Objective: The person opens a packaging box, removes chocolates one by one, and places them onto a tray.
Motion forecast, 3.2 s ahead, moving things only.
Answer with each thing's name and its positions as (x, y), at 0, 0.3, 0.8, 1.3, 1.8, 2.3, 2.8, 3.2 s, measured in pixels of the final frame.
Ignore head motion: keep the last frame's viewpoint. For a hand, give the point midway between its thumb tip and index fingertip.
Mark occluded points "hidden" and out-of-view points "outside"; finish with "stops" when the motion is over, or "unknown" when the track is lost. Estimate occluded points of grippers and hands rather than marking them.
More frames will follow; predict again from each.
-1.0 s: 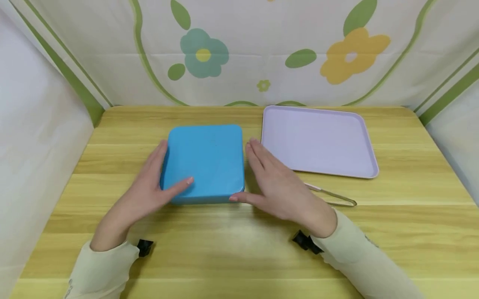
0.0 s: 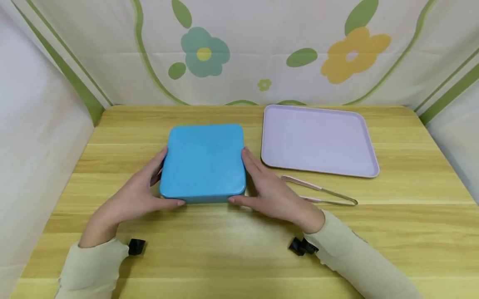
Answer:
blue tin lid: (204, 161) (204, 160) (204, 160) (204, 160) (204, 161) (203, 162) (202, 162) (200, 147)
left hand: (174, 172) (170, 172) (170, 173) (170, 174) (169, 174) (169, 175) (168, 175) (164, 153)
right hand: (236, 175) (236, 175) (237, 174) (237, 176) (237, 177) (236, 179) (236, 177) (237, 155)

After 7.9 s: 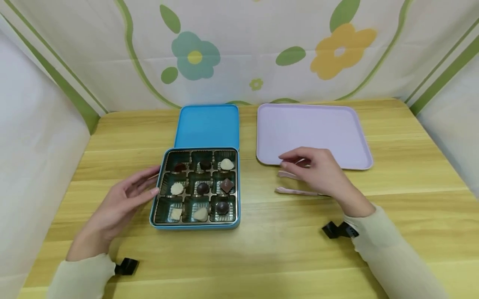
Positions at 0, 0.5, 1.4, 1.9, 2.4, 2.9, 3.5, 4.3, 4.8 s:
pink-tipped metal tongs: (305, 187) (305, 187) (305, 187) (316, 189) (316, 189) (315, 189) (316, 188) (310, 186) (282, 165)
left hand: (156, 179) (162, 198) (162, 201) stops
right hand: (282, 163) (326, 177) (331, 181) (328, 188) (327, 193) (323, 193) (323, 192) (318, 188) (290, 166)

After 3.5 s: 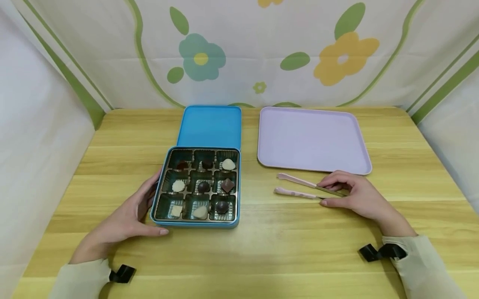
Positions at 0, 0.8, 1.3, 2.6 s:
pink-tipped metal tongs: (314, 191) (309, 189) (282, 166) (243, 157)
right hand: (322, 195) (317, 191) (290, 169) (247, 159)

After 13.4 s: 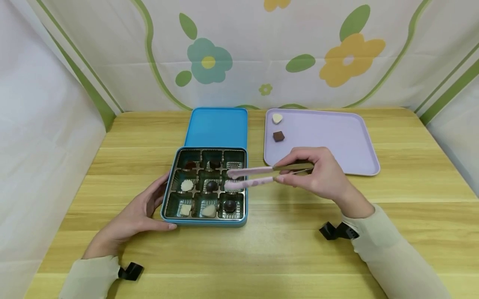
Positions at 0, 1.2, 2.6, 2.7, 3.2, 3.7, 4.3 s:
pink-tipped metal tongs: (269, 174) (252, 192) (278, 175) (283, 171) (310, 152) (316, 149) (316, 149)
dark round chocolate: (230, 205) (227, 204) (238, 185) (242, 177) (276, 151) (281, 154) (278, 155)
right hand: (278, 176) (255, 197) (286, 176) (291, 171) (316, 152) (322, 148) (322, 148)

